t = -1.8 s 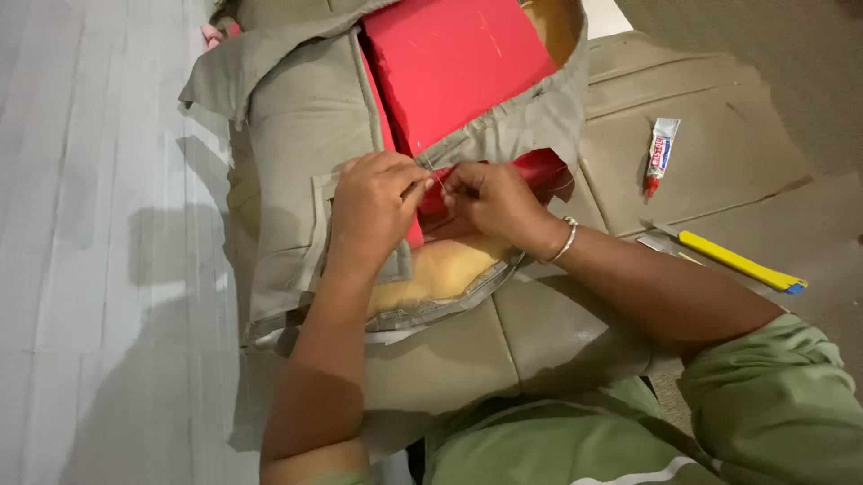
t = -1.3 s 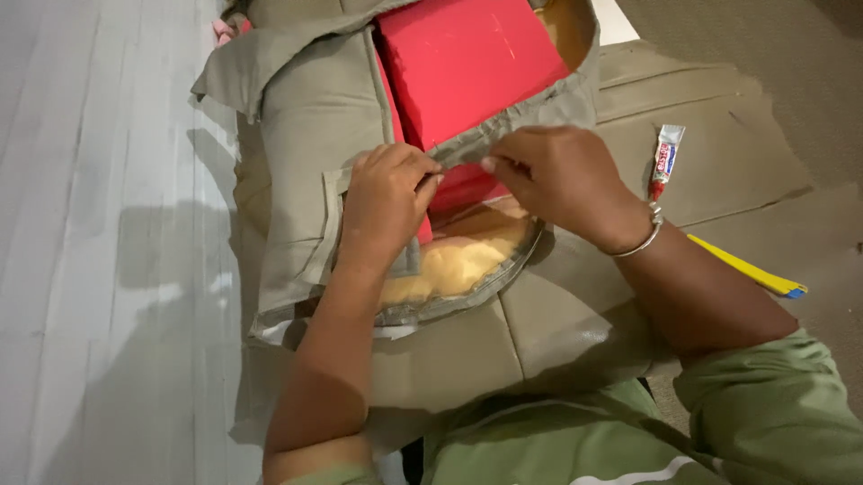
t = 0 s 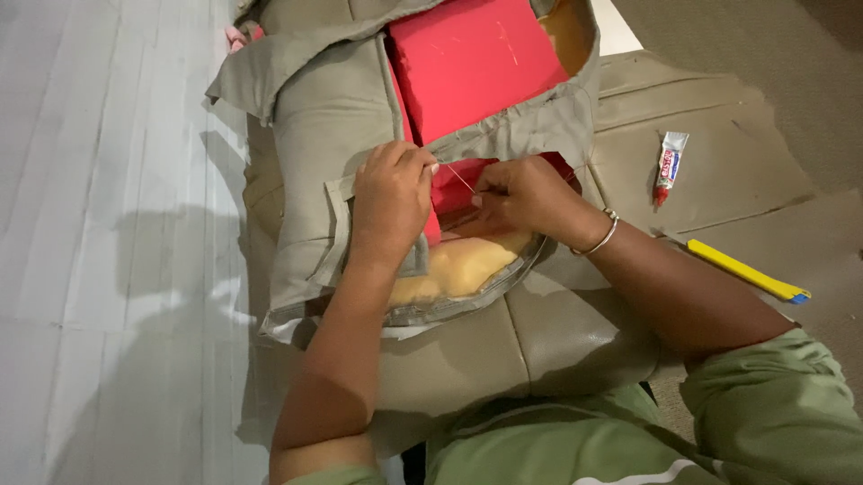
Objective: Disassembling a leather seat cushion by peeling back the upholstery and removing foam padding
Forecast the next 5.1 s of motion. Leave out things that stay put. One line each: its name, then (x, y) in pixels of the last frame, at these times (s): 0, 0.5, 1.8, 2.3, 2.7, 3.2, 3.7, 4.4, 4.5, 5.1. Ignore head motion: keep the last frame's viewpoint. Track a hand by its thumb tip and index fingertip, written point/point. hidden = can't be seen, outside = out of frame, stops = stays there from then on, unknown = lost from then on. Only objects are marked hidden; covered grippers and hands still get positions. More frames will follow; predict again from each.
right hand: (479, 200)/(478, 193) (461, 198)/(459, 190) (472, 208)/(472, 195) (463, 197)/(460, 190) (458, 190)/(456, 185) stops

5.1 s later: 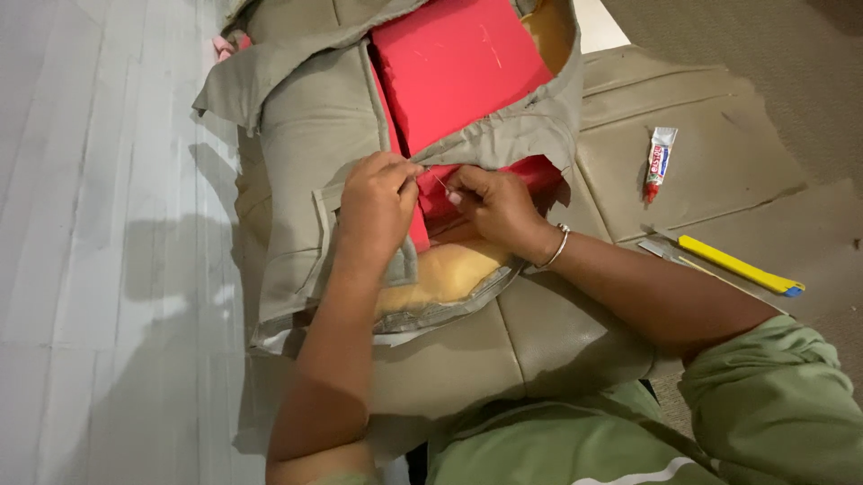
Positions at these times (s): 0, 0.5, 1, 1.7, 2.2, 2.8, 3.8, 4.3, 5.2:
sewing needle with thread: (442, 183) (434, 169) (444, 190) (464, 148) (453, 83) hidden (473, 163) (488, 164) (465, 220)
left hand: (413, 178)/(420, 176) (428, 184)/(428, 178) (428, 187)/(429, 176) (423, 186)/(429, 180) stops
right hand: (452, 195)/(450, 193) (445, 190)/(448, 187) (454, 210)/(453, 203) (459, 154)/(466, 145) (475, 92)/(462, 98) outside/(832, 12) (480, 178)/(479, 165) (505, 184)/(497, 170) (483, 249)/(474, 249)

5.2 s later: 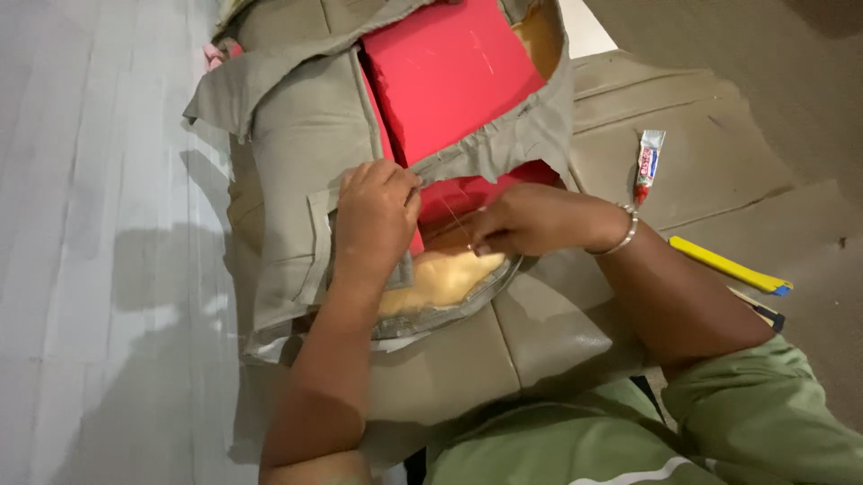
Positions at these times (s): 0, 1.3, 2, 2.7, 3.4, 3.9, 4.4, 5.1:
sewing needle with thread: (461, 226) hidden hidden (451, 204) (448, 206) (446, 207) (467, 182) (505, 133)
left hand: (416, 193)/(415, 190) (416, 187)/(412, 175) (423, 192)/(410, 176) (428, 190)/(409, 177) (427, 189)/(409, 172) (427, 193)/(410, 176) (443, 186)/(410, 175) (434, 190)/(412, 176)
right hand: (479, 255)/(470, 255) (530, 240)/(538, 245) (448, 233)/(447, 206) (452, 215)/(451, 203) (432, 226)/(436, 199) (443, 220)/(443, 210) (468, 190)/(464, 177) (471, 185)/(462, 169)

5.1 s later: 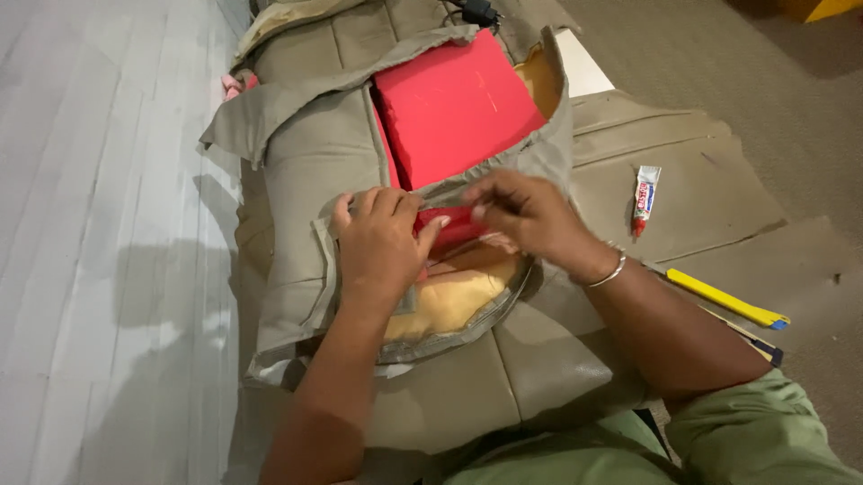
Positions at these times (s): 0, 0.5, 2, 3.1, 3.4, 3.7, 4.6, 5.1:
sewing needle with thread: (508, 166) (533, 134) (449, 221) (446, 220) (451, 220) (445, 231) (449, 222) (446, 223)
left hand: (438, 219)/(418, 204) (427, 217)/(420, 203) (422, 217)/(419, 212) (421, 212)/(416, 212) (419, 218)/(417, 207) (405, 205)/(405, 197) (407, 212)/(415, 200) (409, 207)/(414, 186)
right hand: (476, 214)/(466, 200) (534, 158)/(534, 140) (470, 254)/(476, 239) (452, 237)/(448, 226) (470, 251)/(464, 223) (473, 252)/(468, 241) (476, 247)/(471, 235) (462, 258)/(474, 241)

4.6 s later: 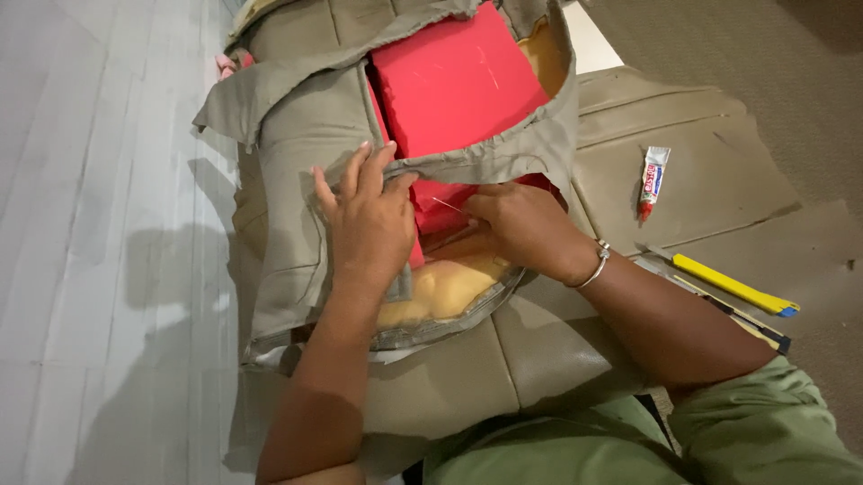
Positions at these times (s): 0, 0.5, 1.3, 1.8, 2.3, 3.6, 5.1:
right hand: (475, 231)/(470, 219) (460, 242)/(474, 225) (460, 237)/(468, 218) (445, 217)/(442, 212) (470, 236)/(471, 228) (461, 231)/(460, 221) (451, 217)/(450, 210)

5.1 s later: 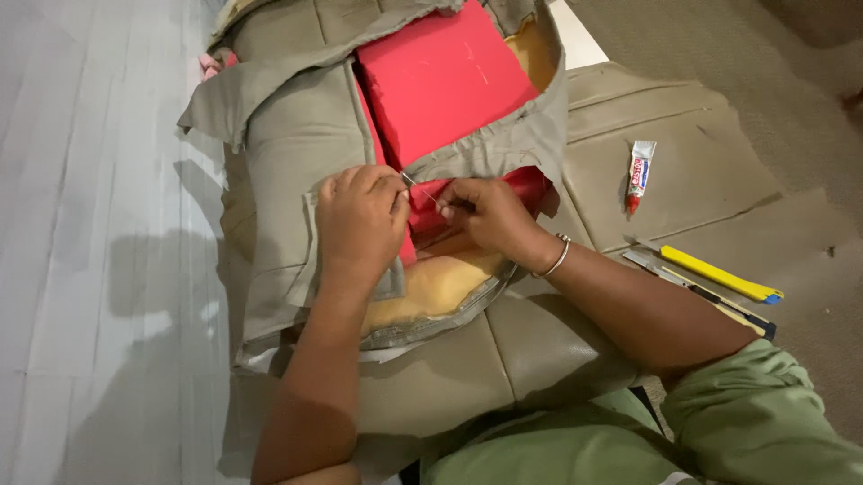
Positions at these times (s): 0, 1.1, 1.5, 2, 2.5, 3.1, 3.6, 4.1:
sewing needle with thread: (431, 198) (418, 193) (415, 174) (412, 177) (473, 123) hidden hidden (466, 144)
right hand: (440, 215)/(439, 208) (454, 220)/(460, 216) (421, 179)/(413, 162) (418, 191)/(420, 179) (494, 65)/(513, 77) outside/(752, 3) (452, 199)/(446, 174) (482, 154)/(482, 146)

